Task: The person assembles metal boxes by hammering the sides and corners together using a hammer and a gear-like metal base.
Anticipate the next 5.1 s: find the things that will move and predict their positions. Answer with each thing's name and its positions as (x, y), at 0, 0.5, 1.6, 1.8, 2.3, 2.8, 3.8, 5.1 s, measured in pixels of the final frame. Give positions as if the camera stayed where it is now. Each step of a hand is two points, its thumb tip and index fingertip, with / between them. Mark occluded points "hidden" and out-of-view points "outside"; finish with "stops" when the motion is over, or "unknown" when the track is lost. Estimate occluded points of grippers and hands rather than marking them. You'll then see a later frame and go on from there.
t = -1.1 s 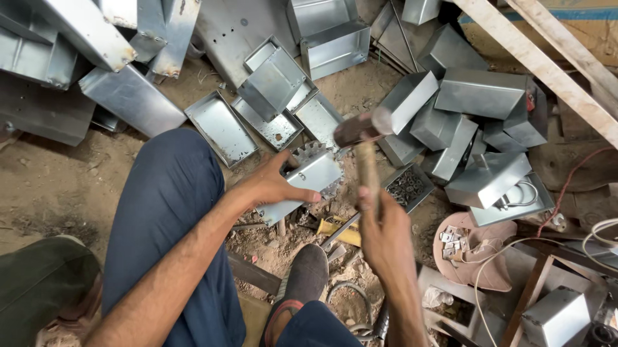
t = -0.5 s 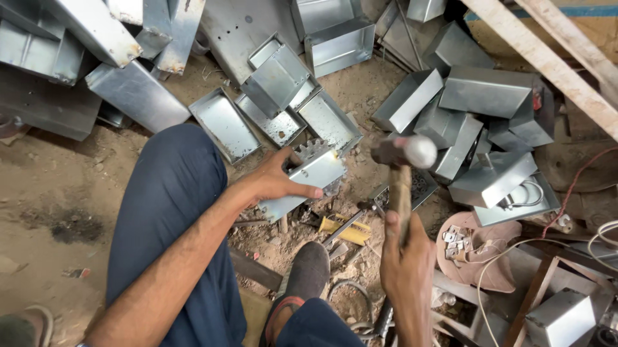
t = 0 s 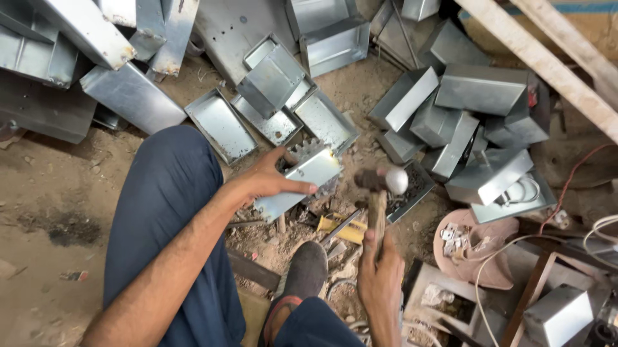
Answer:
ball-peen hammer with wooden handle: (378, 204) (358, 224) (339, 214) (337, 214) (402, 182) (367, 159) (340, 197) (342, 205)
shiny metal box with welded corners: (300, 181) (303, 182) (305, 136) (307, 142) (309, 141) (312, 143) (256, 99) (266, 112)
left hand: (312, 193)/(291, 160) (314, 192)/(296, 161) (320, 175)/(285, 109) (322, 178)/(292, 110) (324, 175)/(297, 110) (322, 177)/(298, 111) (292, 131)/(238, 77) (296, 152)/(247, 82)
right hand: (373, 232)/(370, 244) (354, 251)/(357, 267) (327, 228)/(339, 225) (326, 226)/(331, 227) (384, 197)/(388, 212) (362, 170)/(373, 181) (336, 210)/(340, 221) (333, 216)/(341, 219)

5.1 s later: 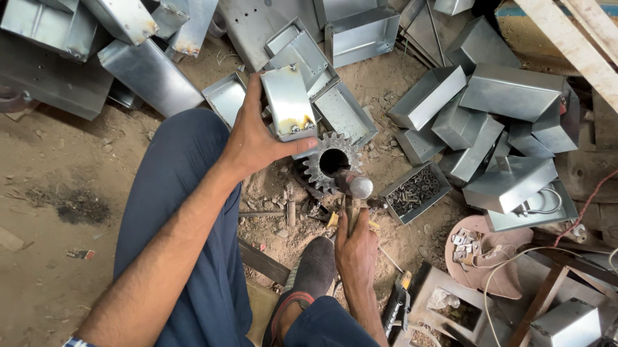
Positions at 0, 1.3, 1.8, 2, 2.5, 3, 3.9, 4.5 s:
ball-peen hammer with wooden handle: (353, 204) (365, 180) (367, 181) (371, 173) (356, 165) (356, 175) (369, 148) (361, 178)
shiny metal box with welded corners: (288, 103) (310, 120) (317, 113) (312, 113) (295, 113) (319, 129) stops
left hand: (315, 148)/(269, 70) (316, 130)/(310, 116) (327, 139)/(323, 120) unknown
right hand: (344, 215)/(351, 219) (357, 193)/(364, 198) (360, 195)/(363, 202) (360, 190)/(364, 195) (354, 197)/(373, 195) (350, 194)/(359, 194) (365, 157)/(377, 171) (351, 186)/(359, 190)

